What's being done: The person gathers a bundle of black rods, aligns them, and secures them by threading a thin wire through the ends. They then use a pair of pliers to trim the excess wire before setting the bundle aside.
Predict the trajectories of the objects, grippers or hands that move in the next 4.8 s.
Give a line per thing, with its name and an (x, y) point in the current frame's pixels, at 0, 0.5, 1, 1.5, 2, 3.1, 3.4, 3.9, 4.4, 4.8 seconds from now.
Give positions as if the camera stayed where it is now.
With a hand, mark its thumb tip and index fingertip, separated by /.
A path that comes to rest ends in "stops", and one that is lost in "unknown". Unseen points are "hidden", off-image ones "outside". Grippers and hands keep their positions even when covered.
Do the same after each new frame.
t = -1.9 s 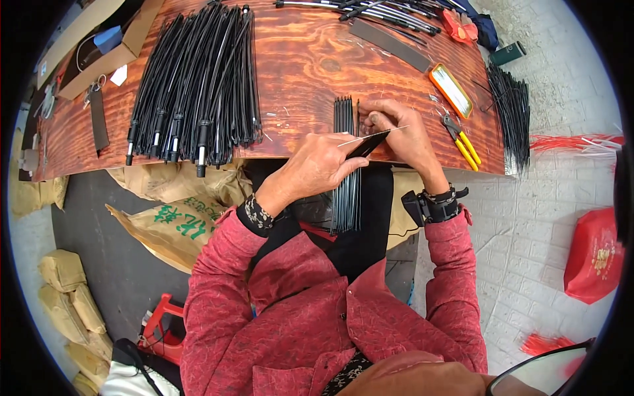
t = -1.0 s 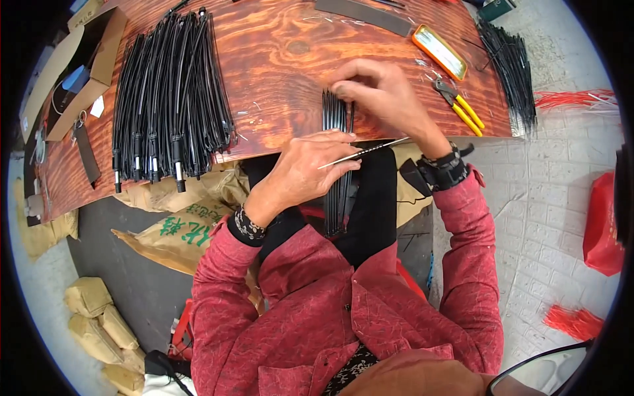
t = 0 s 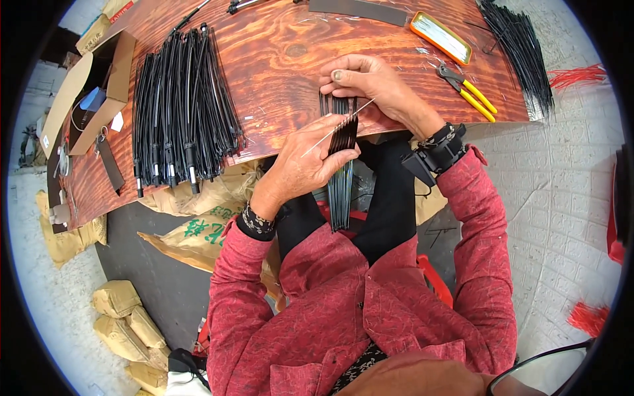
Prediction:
black rod bundle threaded with wire: (344, 136) (348, 142) (346, 142) (341, 145) (348, 145) (349, 147) (347, 148) stops
thin silver wire: hidden hidden hidden (438, 32) (440, 28) (362, 90) stops
left hand: (353, 160)/(351, 137) (354, 160)/(354, 132) (354, 160)/(354, 133) (351, 161)/(353, 138) (352, 160)/(357, 136) (357, 162)/(362, 128) (354, 162)/(359, 140) (355, 160)/(359, 142) (354, 161)/(353, 154) (352, 160)/(352, 152)
right hand: (335, 73)/(323, 71) (422, 44)/(418, 37) (439, 35)/(441, 33) (442, 31)/(444, 29) (442, 30)/(435, 20) (393, 100)/(371, 85) (391, 98)/(370, 85) (391, 98)/(371, 85) (384, 94)/(363, 81) (382, 91)/(375, 86)

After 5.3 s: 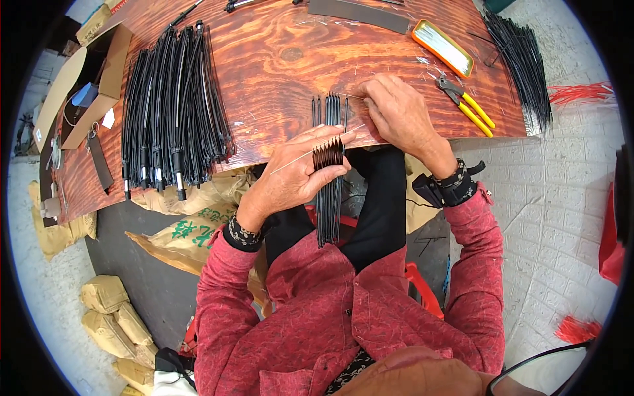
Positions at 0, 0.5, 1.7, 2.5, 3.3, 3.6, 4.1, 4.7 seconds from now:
thin silver wire: (350, 95) (335, 91) stops
left hand: (342, 174)/(351, 142) (338, 167)/(340, 159) (341, 169)/(342, 144) (340, 170)/(340, 144) (339, 170)/(341, 139) (338, 169)/(341, 131) (335, 167)/(335, 156) (338, 169)/(337, 149)
right hand: (369, 100)/(359, 88) (364, 104)/(339, 85) (368, 102)/(346, 86) (366, 102)/(342, 85) stops

